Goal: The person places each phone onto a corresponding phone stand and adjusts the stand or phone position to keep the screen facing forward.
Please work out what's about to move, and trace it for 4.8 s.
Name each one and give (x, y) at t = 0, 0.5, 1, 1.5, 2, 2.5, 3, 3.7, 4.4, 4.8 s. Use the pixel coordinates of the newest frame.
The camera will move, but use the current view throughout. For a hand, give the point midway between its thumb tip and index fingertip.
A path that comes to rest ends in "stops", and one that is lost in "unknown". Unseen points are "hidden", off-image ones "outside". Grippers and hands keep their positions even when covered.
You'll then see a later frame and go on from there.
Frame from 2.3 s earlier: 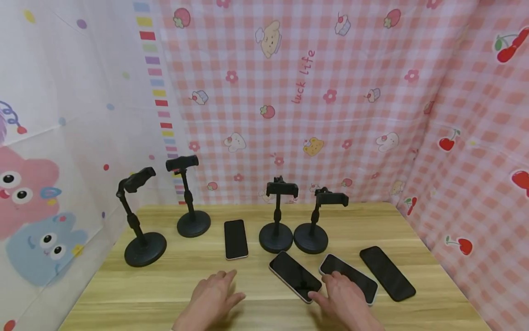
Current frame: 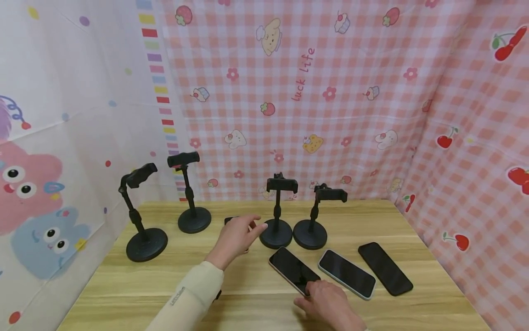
left hand: (263, 219) (271, 208) (277, 197) (280, 196) (278, 194) (275, 199) (275, 183) (282, 181) (281, 180) (283, 176)

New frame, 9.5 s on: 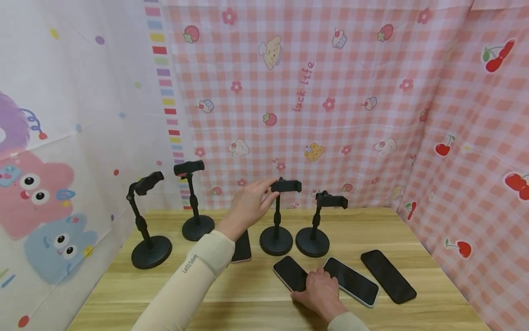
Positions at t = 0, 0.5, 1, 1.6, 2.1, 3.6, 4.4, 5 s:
pink-edged smartphone: (296, 279) (294, 283) (292, 271) (292, 250) (297, 239) (293, 210) (288, 195) (287, 187)
right hand: (299, 284) (298, 287) (296, 278) (294, 258) (296, 245) (289, 219) (283, 206) (280, 198)

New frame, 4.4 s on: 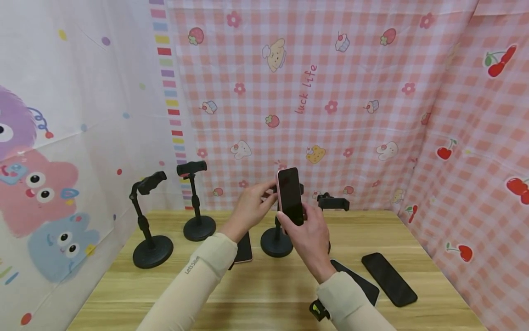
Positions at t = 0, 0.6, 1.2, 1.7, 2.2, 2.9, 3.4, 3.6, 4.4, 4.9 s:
pink-edged smartphone: (290, 197) (289, 188) stops
right hand: (285, 207) (282, 199) stops

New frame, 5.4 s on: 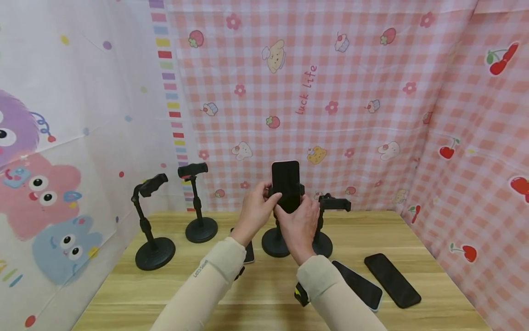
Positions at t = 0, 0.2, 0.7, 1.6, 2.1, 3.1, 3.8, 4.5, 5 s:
right hand: (284, 198) (285, 198) (292, 183) (289, 184) stops

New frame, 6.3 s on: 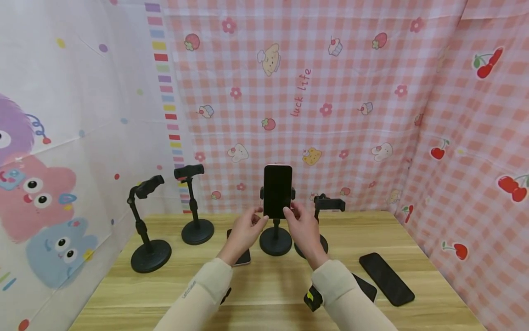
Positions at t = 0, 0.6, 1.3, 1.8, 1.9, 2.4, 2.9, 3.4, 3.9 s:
left hand: (266, 210) (265, 217) (267, 229) (276, 235) (279, 235) (296, 231) (310, 210) (320, 199) (320, 199)
right hand: (285, 202) (284, 210) (292, 227) (302, 235) (304, 238) (314, 250) (317, 254) (320, 255) (331, 257)

